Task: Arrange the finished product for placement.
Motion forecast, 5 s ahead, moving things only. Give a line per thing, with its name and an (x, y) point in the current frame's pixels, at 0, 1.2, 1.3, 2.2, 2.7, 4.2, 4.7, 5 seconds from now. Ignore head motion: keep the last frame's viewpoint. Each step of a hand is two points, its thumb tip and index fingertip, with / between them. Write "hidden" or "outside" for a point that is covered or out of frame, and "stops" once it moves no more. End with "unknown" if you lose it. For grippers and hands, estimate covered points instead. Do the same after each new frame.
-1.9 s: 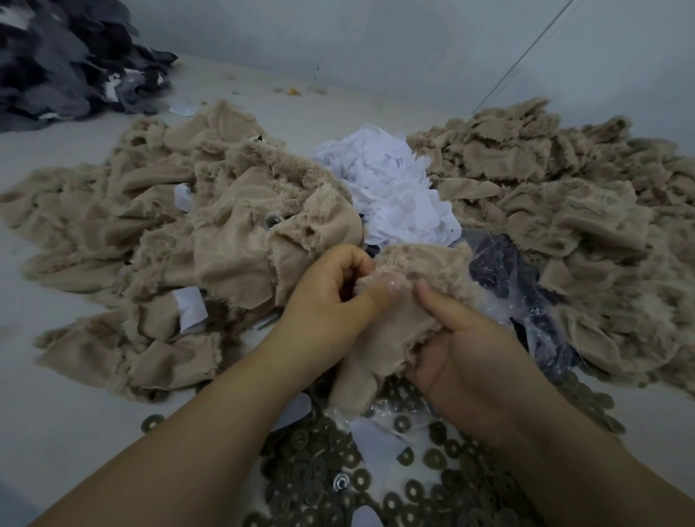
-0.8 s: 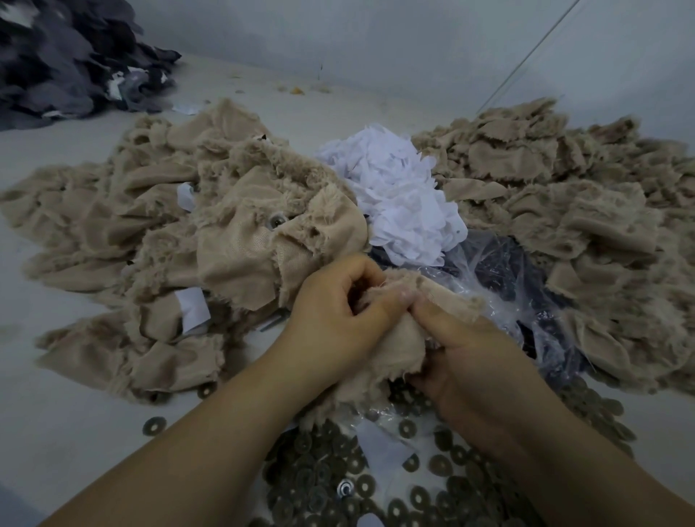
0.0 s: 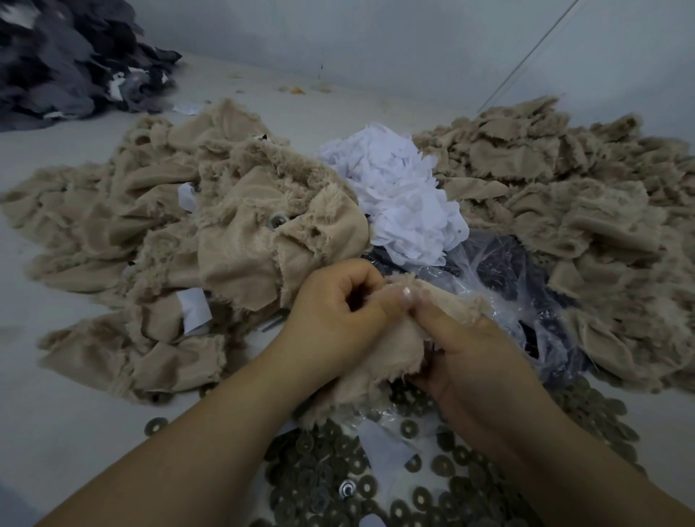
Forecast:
beige plush fabric piece: (393, 341) (399, 338) (398, 338) (405, 343) (402, 348) (403, 346) (405, 344) (416, 324)
left hand: (416, 285)/(383, 314) (386, 268)/(372, 306) (387, 270)/(374, 307) (400, 287)/(393, 323) (398, 283)/(383, 322) (389, 274)/(370, 324) (390, 293)/(381, 328) (399, 307)/(387, 292)
right hand: (412, 293)/(388, 295) (418, 294)/(393, 280) (418, 293)/(391, 277) (406, 295)/(358, 298) (407, 299)/(378, 296) (414, 297)/(375, 297) (429, 284)/(379, 292) (450, 272)/(395, 275)

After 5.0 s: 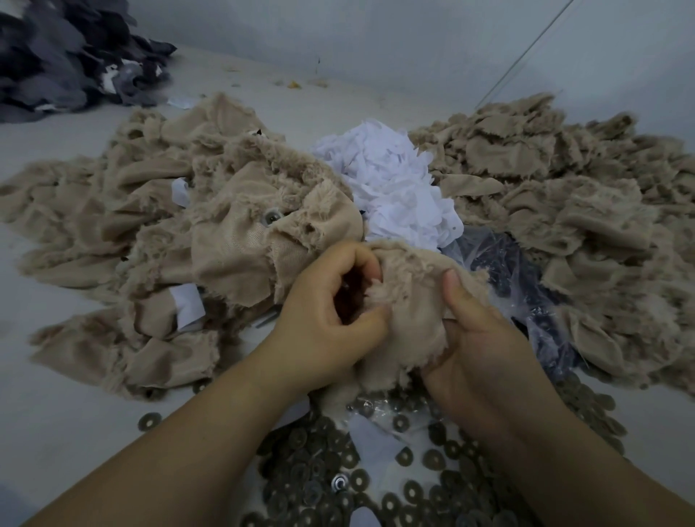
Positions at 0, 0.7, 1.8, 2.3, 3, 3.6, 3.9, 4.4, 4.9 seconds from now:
beige plush fabric piece: (408, 321) (400, 322) (417, 332) (418, 334) (421, 339) (419, 339) (423, 346) (409, 338) (415, 347)
left hand: (391, 304)/(380, 288) (390, 292)/(380, 274) (401, 262)/(390, 294) (412, 268)/(393, 308) (396, 271)/(380, 318) (423, 281)/(384, 295) (412, 290)/(404, 312) (405, 275)/(385, 306) (408, 277)/(392, 313)
right hand: (442, 269)/(389, 271) (422, 279)/(376, 281) (417, 276)/(376, 284) (409, 290)/(385, 285) (412, 300)/(372, 299) (397, 304)/(380, 295) (423, 277)/(382, 294) (421, 295)/(395, 294) (414, 293)/(378, 291)

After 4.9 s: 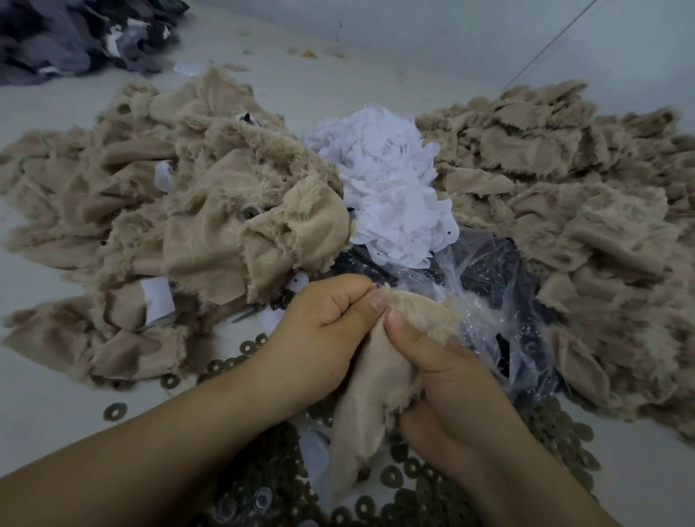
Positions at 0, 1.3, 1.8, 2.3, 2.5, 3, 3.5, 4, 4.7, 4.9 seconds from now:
beige plush fabric piece: (380, 367) (389, 360) (388, 360) (384, 362) (382, 363) (381, 367) (381, 369) (371, 380) stops
left hand: (383, 291)/(358, 330) (392, 281)/(367, 324) (394, 286)/(368, 325) (385, 281)/(356, 321) (385, 279)/(358, 322) (387, 287)/(366, 326) (387, 291)/(372, 322) (390, 301)/(378, 322) (389, 299)/(377, 321) (383, 295)/(372, 314)
right hand: (384, 312)/(352, 302) (399, 306)/(364, 304) (406, 311)/(375, 296) (387, 318)/(363, 312) (384, 321)/(361, 313) (381, 323)/(358, 314) (382, 322)/(359, 311) (377, 332)/(350, 334) (372, 336)/(347, 344) (369, 338)/(348, 348)

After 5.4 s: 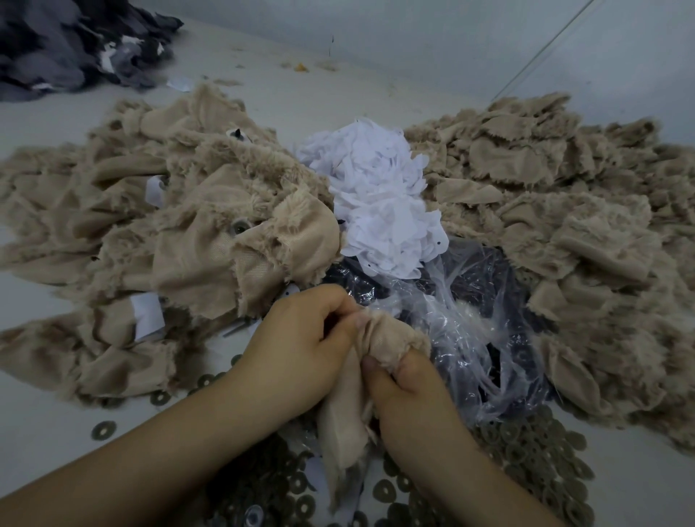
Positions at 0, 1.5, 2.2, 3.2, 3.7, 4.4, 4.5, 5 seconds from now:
beige plush fabric piece: (353, 386) (351, 388) (347, 392) (345, 397) (345, 395) (340, 400) stops
left hand: (362, 309)/(355, 334) (340, 316)/(338, 345) (342, 322)/(333, 349) (342, 333)/(330, 361) (339, 331)/(325, 369) (349, 332)/(325, 371) (345, 328)/(320, 376) (344, 321)/(316, 373)
right hand: (366, 350)/(340, 353) (360, 340)/(339, 335) (353, 347)/(332, 328) (343, 346)/(323, 332) (349, 338)/(320, 331) (344, 349)/(327, 331) (346, 349)/(332, 329) (336, 360)/(325, 327)

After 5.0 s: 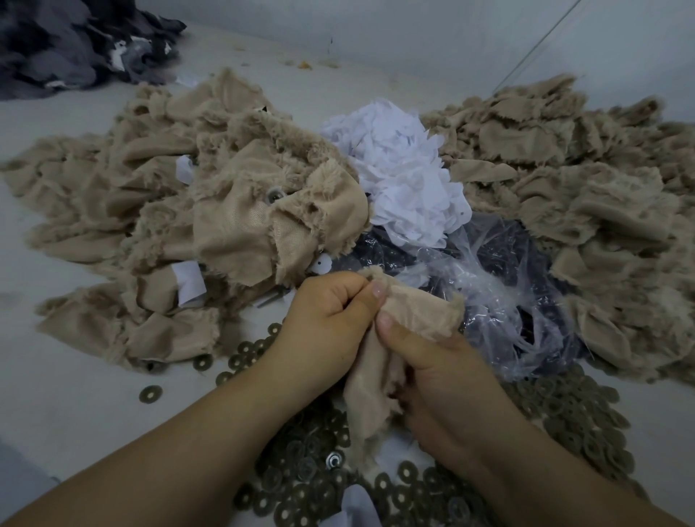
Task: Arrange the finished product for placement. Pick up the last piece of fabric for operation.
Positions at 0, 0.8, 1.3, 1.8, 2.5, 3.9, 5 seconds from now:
beige plush fabric piece: (381, 353) (391, 355) (394, 356) (395, 351) (397, 354) (389, 354) (401, 346)
left hand: (383, 280)/(361, 326) (378, 281)/(363, 331) (376, 278)/(355, 328) (372, 273)/(355, 324) (379, 274)/(356, 322) (370, 268)/(349, 318) (377, 284)/(361, 318)
right hand: (379, 313)/(360, 290) (380, 310)/(359, 296) (381, 312)/(358, 297) (379, 305)/(353, 303) (379, 308)/(346, 301) (375, 313)/(346, 302) unknown

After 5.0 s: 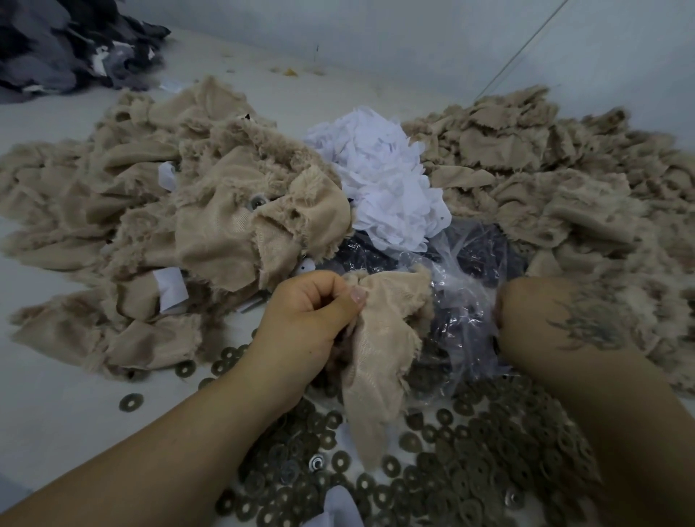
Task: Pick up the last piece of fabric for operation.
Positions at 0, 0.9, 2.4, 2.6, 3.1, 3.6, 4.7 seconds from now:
left hand: (359, 288)/(343, 322) (360, 287)/(345, 319) (375, 295)/(369, 314) (376, 297)/(367, 316) (379, 297)/(363, 316) (373, 295)/(361, 317) (369, 296)/(363, 325)

